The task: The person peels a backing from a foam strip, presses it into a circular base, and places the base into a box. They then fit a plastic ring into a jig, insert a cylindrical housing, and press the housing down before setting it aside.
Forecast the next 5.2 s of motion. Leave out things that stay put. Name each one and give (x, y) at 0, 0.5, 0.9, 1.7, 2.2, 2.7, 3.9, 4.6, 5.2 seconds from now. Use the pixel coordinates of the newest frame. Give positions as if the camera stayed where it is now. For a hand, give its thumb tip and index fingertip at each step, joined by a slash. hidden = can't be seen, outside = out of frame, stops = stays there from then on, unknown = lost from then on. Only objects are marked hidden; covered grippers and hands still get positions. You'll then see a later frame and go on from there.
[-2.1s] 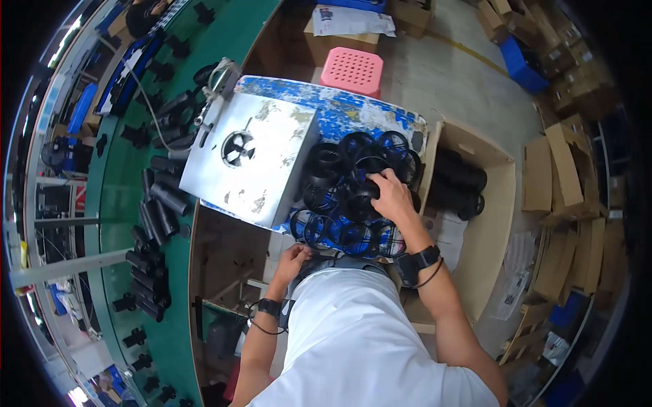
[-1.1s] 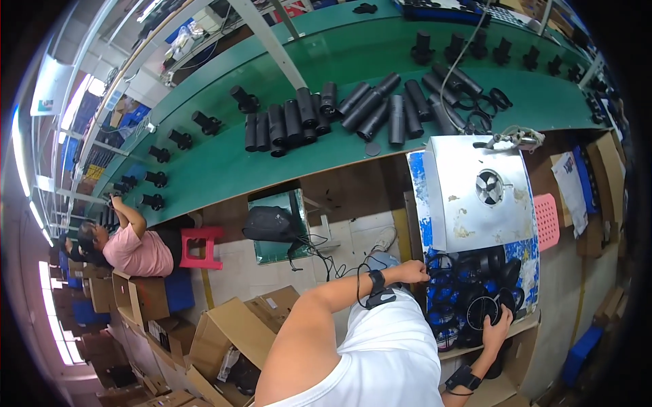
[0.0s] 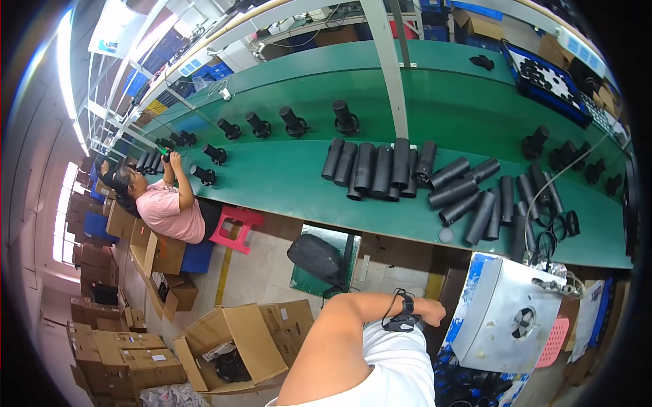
black plastic spoked ring: hidden hidden outside (536, 333) (532, 329) (522, 334) (527, 325) (524, 325) (517, 330)
left hand: (436, 326)/(435, 323) (428, 317)/(424, 313) (439, 324)/(435, 322) (540, 313)/(526, 319) (520, 333)/(505, 341) (518, 334)/(526, 320) (527, 311)/(536, 313) (563, 252)/(556, 254) (501, 324)/(509, 321)
right hand: (483, 397)/(485, 398) outside outside (529, 335)/(530, 335) (527, 332)/(531, 333) (516, 337)/(519, 340) (505, 327)/(533, 334) (506, 328)/(531, 337) (514, 334)/(511, 349)

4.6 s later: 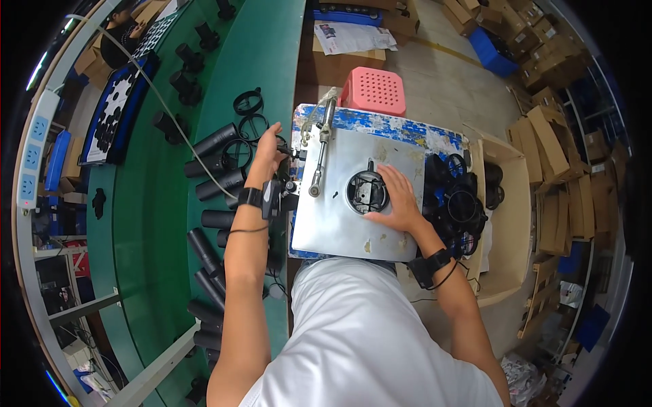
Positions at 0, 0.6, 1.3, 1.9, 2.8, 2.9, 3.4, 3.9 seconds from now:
black cylindrical housing: hidden (240, 257) (240, 257) (239, 287) (342, 248) (364, 220) (388, 207) (391, 183)
left hand: (277, 126)/(281, 131) (365, 217)/(361, 206) (368, 217)/(364, 197) (241, 276)/(219, 285) (335, 209)/(358, 227) (338, 221)/(354, 223) (339, 211)/(359, 212) (333, 221)/(345, 228)
right hand: (370, 215)/(381, 171) (375, 189)/(392, 184) (382, 181)/(407, 185) (427, 159)/(426, 169) (366, 235)/(339, 189) (388, 203)/(375, 171) (420, 216)/(416, 163) (402, 188)/(414, 160)

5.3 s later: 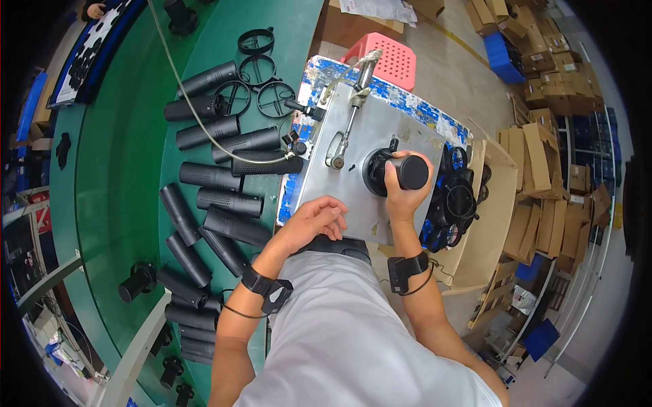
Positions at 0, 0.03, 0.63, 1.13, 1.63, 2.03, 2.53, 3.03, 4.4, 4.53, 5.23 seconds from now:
black plastic spoked ring: (382, 172) (382, 172) (382, 172) (382, 172) (382, 172) (382, 172) (382, 172) (382, 172) (120, 177) (133, 172) (161, 240)
black cylindrical housing: (401, 171) (402, 174) (402, 173) (409, 177) (407, 176) (421, 176) (429, 178) (426, 180) (97, 187) (113, 180) (146, 250)
left hand: (337, 211)/(346, 214) (337, 210)/(346, 213) (335, 209)/(344, 211) (332, 211)/(343, 211) (326, 195)/(335, 196) (307, 105)/(312, 108) (303, 93)/(302, 86) (300, 106)/(297, 106) (117, 157)/(98, 169) (127, 161)/(108, 174) (212, 184)/(199, 165)
right hand: (388, 165)/(409, 155) (388, 166)/(409, 156) (385, 164)/(409, 153) (390, 190)/(397, 160) (397, 177)/(406, 158) (401, 187)/(400, 163) (397, 180)/(400, 156) (396, 175)/(404, 155) (448, 186)/(444, 176) (448, 190)/(444, 183) (449, 205)/(455, 200)

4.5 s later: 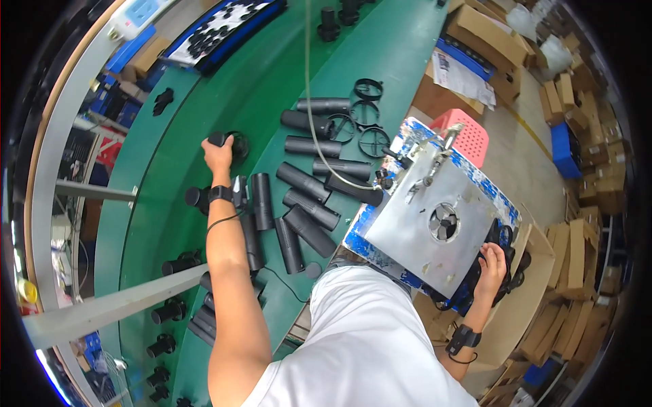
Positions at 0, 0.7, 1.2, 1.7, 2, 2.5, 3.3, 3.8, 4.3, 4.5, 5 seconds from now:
black cylindrical housing: (221, 140) (237, 140) stops
black plastic spoked ring: hidden (443, 302) (443, 299) (479, 297) (454, 270) (447, 247) (450, 230) (450, 224) (454, 224) (452, 227) (448, 228)
left hand: (232, 135)/(207, 137) (310, 180)/(305, 162) (327, 182)/(328, 168) (406, 218)/(409, 213) (443, 248)/(441, 245) (432, 231)/(428, 232) (439, 228)/(439, 207) (438, 217)/(449, 198) (437, 225)/(453, 208) unknown
right hand: (491, 249)/(489, 244) (487, 272)/(494, 268) (441, 304)/(439, 306) (463, 309)/(469, 306) (446, 291)/(452, 278) (437, 250)/(440, 244) (441, 231)/(448, 223) (449, 231)/(460, 218) (436, 239)/(463, 220) stops

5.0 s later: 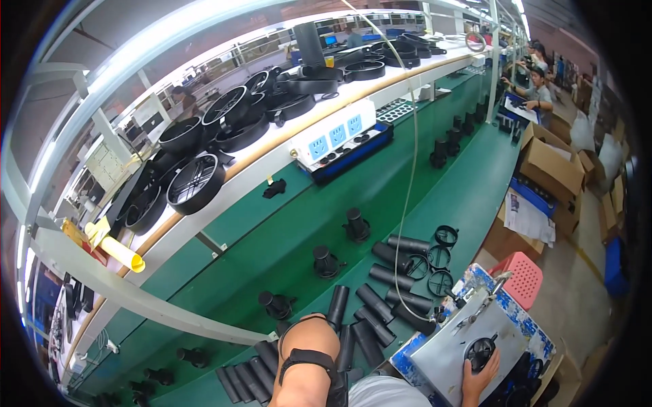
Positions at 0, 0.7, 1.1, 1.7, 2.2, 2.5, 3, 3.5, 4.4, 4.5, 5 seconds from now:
black cylindrical housing: (368, 344) (368, 344) (368, 344) (368, 344) (368, 344) (368, 344) (368, 344) (368, 344) (361, 342) (368, 339) (470, 368)
right hand: (468, 365)/(498, 349) (462, 363)/(494, 350) (463, 367)/(496, 345) (459, 370)/(490, 345) (460, 366)/(495, 347) (461, 364)/(495, 345) (477, 353)/(488, 355) (487, 351)/(501, 353) (503, 354)/(500, 359) (505, 355)/(503, 359) (464, 391)/(483, 368)

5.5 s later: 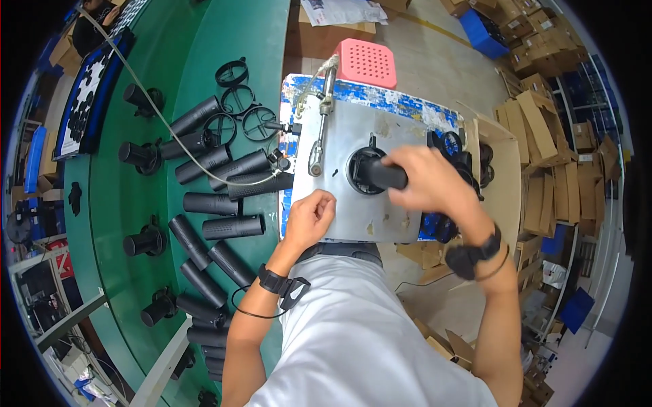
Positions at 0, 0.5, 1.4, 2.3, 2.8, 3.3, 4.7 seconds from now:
black plastic spoked ring: (367, 170) (367, 170) (367, 170) (367, 170) (375, 170) (140, 242) hidden
black cylindrical housing: (385, 174) (386, 171) (384, 173) (387, 172) (405, 166) (105, 261) hidden
black plastic ring with shiny rim: (458, 185) (458, 185) (458, 185) (458, 185) hidden hidden (464, 201)
small black valve lever: (276, 126) (276, 126) (276, 126) (284, 131) (274, 135) (255, 143) hidden
left hand: (331, 203)/(331, 202) (335, 207)/(334, 205) (334, 213)/(334, 209) (279, 122)/(273, 131) (265, 113)/(261, 105) (127, 242)/(111, 233) (149, 199)/(144, 189)
right hand: (396, 189)/(389, 164) (380, 181)/(385, 153) (373, 183)/(386, 156) (372, 176)/(384, 153) (394, 174)/(409, 141) (401, 171)/(395, 133) (468, 205)/(464, 207)

